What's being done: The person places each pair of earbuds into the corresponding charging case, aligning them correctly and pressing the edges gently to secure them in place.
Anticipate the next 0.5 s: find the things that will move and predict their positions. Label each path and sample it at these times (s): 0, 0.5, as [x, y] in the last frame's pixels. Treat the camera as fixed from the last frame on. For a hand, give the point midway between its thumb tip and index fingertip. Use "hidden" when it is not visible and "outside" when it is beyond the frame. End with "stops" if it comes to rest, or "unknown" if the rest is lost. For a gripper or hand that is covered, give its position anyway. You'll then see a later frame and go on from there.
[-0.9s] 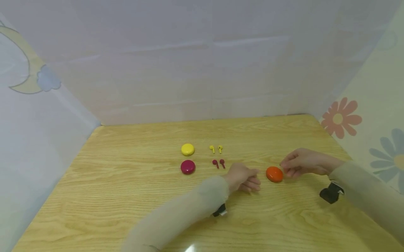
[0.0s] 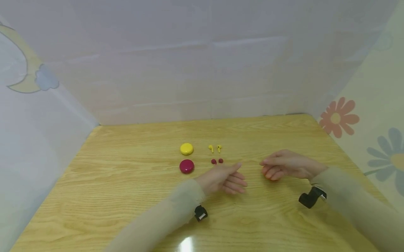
left hand: [249, 172] [232, 173]
right hand: [266, 165] [254, 164]

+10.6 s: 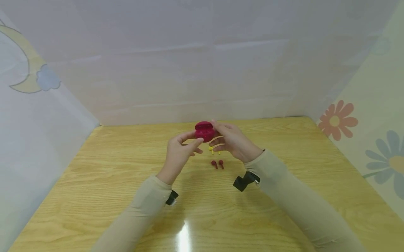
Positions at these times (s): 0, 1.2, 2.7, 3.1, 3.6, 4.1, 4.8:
magenta round charging case: [205, 132] [199, 133] [197, 138] stops
magenta earbud: [221, 164] [221, 164] [221, 164] [221, 164] [220, 163] [222, 163] [224, 154]
left hand: [206, 135] [200, 136] [198, 141] stops
right hand: [212, 127] [223, 141] [227, 163] [225, 166] [224, 167] [225, 169] [228, 159]

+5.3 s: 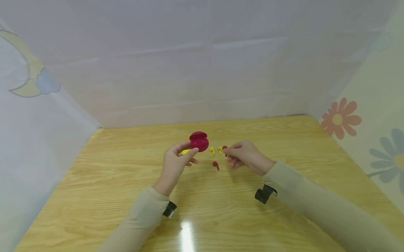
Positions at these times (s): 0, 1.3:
magenta earbud: [225, 149] [218, 140]
right hand: [228, 154] [222, 145]

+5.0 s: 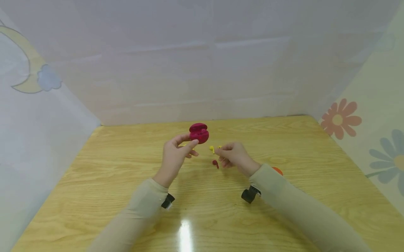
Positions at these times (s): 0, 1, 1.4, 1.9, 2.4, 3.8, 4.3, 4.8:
magenta earbud: [215, 163] [215, 163] [215, 163] [214, 163] [215, 163] [220, 145] [221, 142] [218, 138]
right hand: [220, 153] [218, 164] [219, 166] [218, 167] [220, 167] [225, 149] [226, 146] [223, 141]

